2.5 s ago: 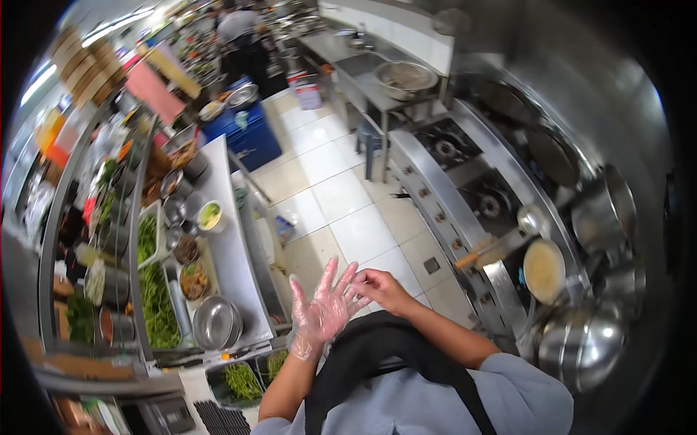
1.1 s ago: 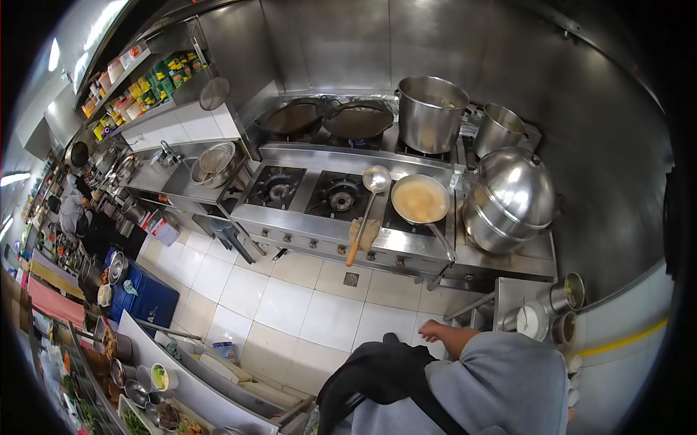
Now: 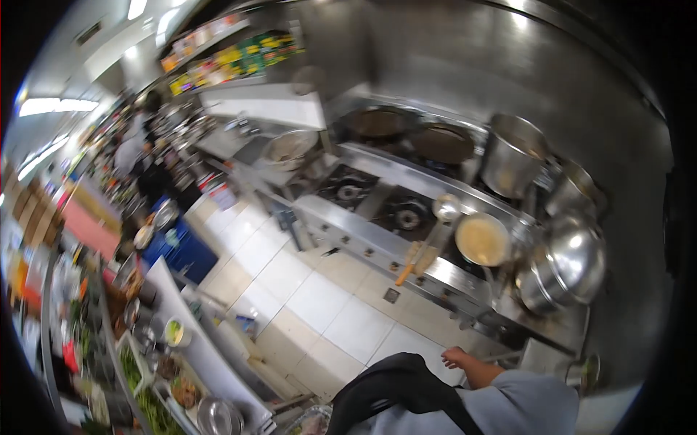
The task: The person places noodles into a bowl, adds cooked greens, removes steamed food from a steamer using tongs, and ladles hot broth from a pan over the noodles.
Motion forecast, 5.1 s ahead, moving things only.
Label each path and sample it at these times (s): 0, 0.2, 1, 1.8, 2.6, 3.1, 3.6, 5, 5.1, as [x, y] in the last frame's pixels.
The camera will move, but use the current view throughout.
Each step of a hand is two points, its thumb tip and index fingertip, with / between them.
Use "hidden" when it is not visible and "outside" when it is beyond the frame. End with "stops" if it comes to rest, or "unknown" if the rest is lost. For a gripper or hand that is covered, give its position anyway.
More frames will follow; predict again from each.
metal tongs: hidden hidden outside outside [324, 356] [356, 312] hidden [566, 243] [565, 235]
domed steel steamer lid: [574, 259] [574, 259] [574, 259] [574, 259] [574, 259] [574, 259] hidden [599, 239] [599, 241]
left hand: [325, 418]/[324, 411] [316, 407]/[320, 411] outside outside [354, 351]/[353, 344] [376, 327]/[376, 336] unknown
right hand: [440, 355]/[441, 357] [436, 351]/[436, 351] [383, 328]/[385, 330] [385, 340]/[386, 346] [337, 363]/[339, 340] [546, 237]/[549, 232] unknown

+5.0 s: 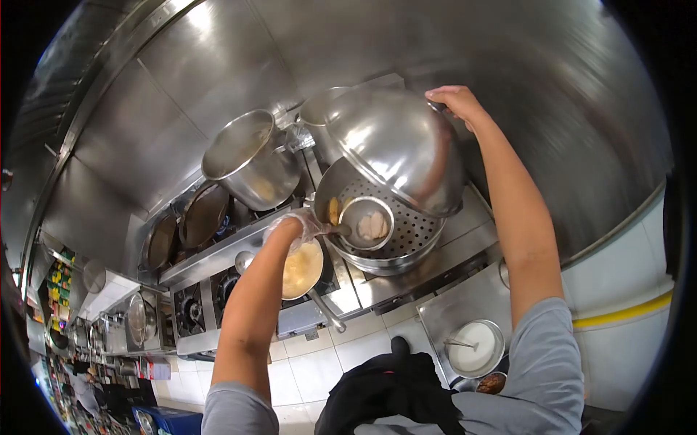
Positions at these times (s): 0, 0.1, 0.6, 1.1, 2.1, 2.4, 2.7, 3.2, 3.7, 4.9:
metal tongs: [330, 229] [318, 228] [225, 395] outside outside outside outside outside outside outside
domed steel steamer lid: [397, 147] [399, 149] [381, 195] [376, 204] stops
small steel bowl: [366, 223] [358, 217] [254, 374] outside outside stops
steamed meat slices: [372, 225] [367, 217] [261, 368] outside outside outside stops
left hand: [333, 230]/[311, 236] [316, 233]/[293, 238] [220, 401]/[210, 414] outside outside outside outside outside outside outside
right hand: [427, 95]/[428, 97] [424, 95]/[425, 97] [360, 157]/[367, 147] [258, 321]/[256, 314] outside outside outside outside outside outside

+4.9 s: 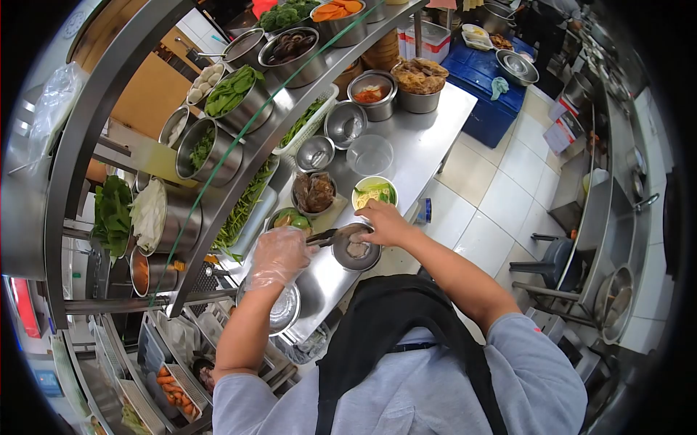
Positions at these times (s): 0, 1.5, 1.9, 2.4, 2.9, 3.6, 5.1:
metal tongs: [326, 237] [340, 254] [391, 307] outside outside outside outside
small steel bowl: [356, 248] [360, 244] [403, 299] outside outside outside outside
steamed meat slices: [358, 248] [364, 242] [413, 308] outside outside outside outside
left hand: [317, 250]/[298, 246] [328, 264]/[310, 259] [375, 316]/[362, 301] outside outside outside outside
right hand: [363, 232]/[362, 225] [379, 258]/[383, 259] [414, 311]/[417, 313] outside outside outside outside

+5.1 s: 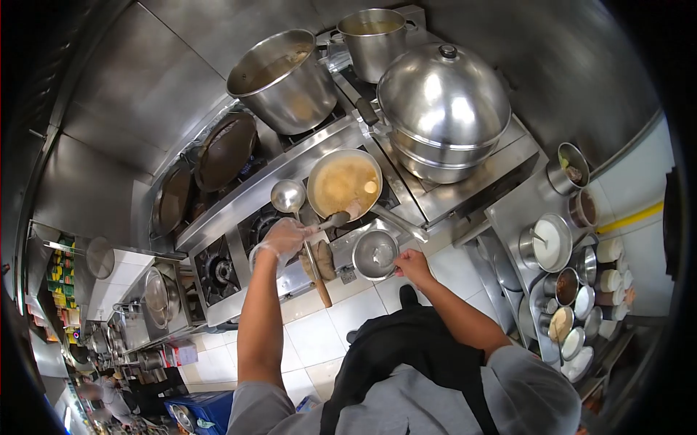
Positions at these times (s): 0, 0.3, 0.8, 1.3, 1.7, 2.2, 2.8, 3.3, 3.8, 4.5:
metal tongs: [325, 224] [315, 223] [274, 369] outside hidden hidden hidden hidden hidden hidden
small steel bowl: [376, 254] [370, 261] [309, 311] outside outside outside outside outside outside hidden
left hand: [319, 230]/[305, 243] [310, 230]/[299, 242] [276, 380]/[287, 384] outside unknown
right hand: [393, 260]/[398, 261] [394, 267]/[397, 266] [339, 295]/[341, 293] [291, 410]/[290, 407] outside outside outside [300, 434]/[300, 432] [325, 353]/[328, 347] [272, 384]/[274, 380]

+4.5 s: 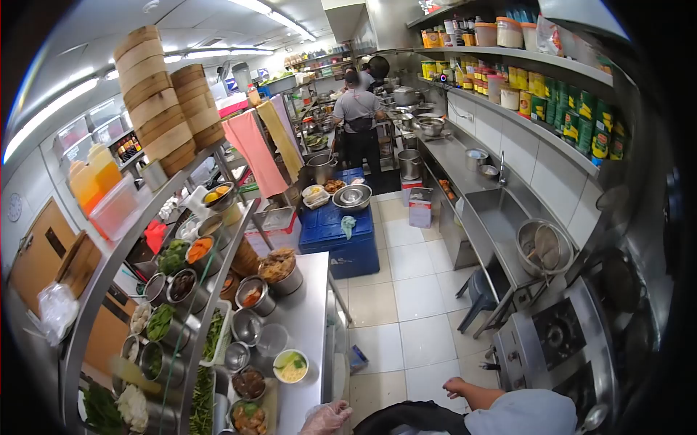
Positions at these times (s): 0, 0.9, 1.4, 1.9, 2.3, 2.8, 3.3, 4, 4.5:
left hand: [347, 408]/[346, 404] [360, 238]/[363, 242] [371, 211]/[374, 216] [403, 194]/[404, 201] [452, 178]/[453, 184] [504, 183]/[505, 181] [503, 184]/[502, 185] [490, 181]/[491, 184] [458, 180]/[458, 184]
right hand: [440, 388]/[442, 388] [446, 297]/[449, 297] [450, 258]/[450, 259] [502, 193]/[504, 191] [500, 178]/[499, 180] [505, 194]/[507, 194] [505, 189]/[506, 189] [508, 181]/[507, 182] [498, 219]/[497, 221]

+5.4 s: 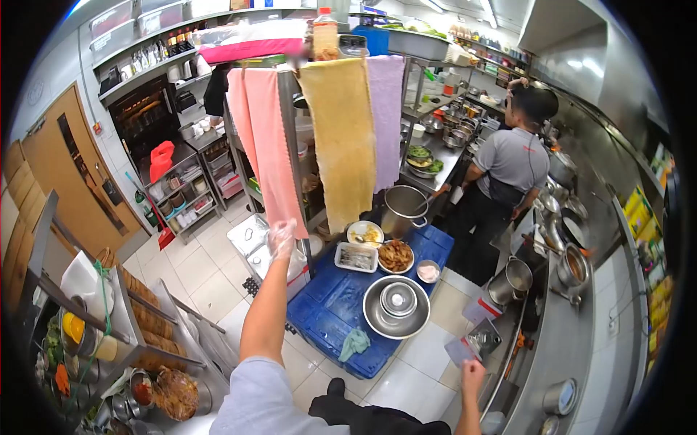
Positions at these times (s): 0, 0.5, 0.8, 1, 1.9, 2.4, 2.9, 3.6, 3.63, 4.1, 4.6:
pink towel: [265, 152] [266, 135] [274, 155] [266, 160] [277, 159] [268, 154] [268, 152] [262, 140] stops
left hand: [295, 222]/[289, 225] [292, 198]/[283, 200] [269, 201]/[278, 193] [276, 203]/[287, 188] [275, 201]/[290, 187] [304, 231]/[292, 215] [294, 242]/[285, 226] [295, 281]/[297, 274] [295, 283]/[297, 277] [326, 309]/[328, 300] [314, 390]/[309, 375]
right hand: [465, 362]/[467, 371] [353, 252]/[361, 261] [300, 214]/[305, 207] [275, 206]/[276, 202] [286, 212]/[280, 210] [294, 209]/[287, 211] [290, 219]/[288, 219] [357, 300]/[356, 298] [364, 308]/[363, 307] [418, 410]/[416, 415] [363, 384]/[363, 384]

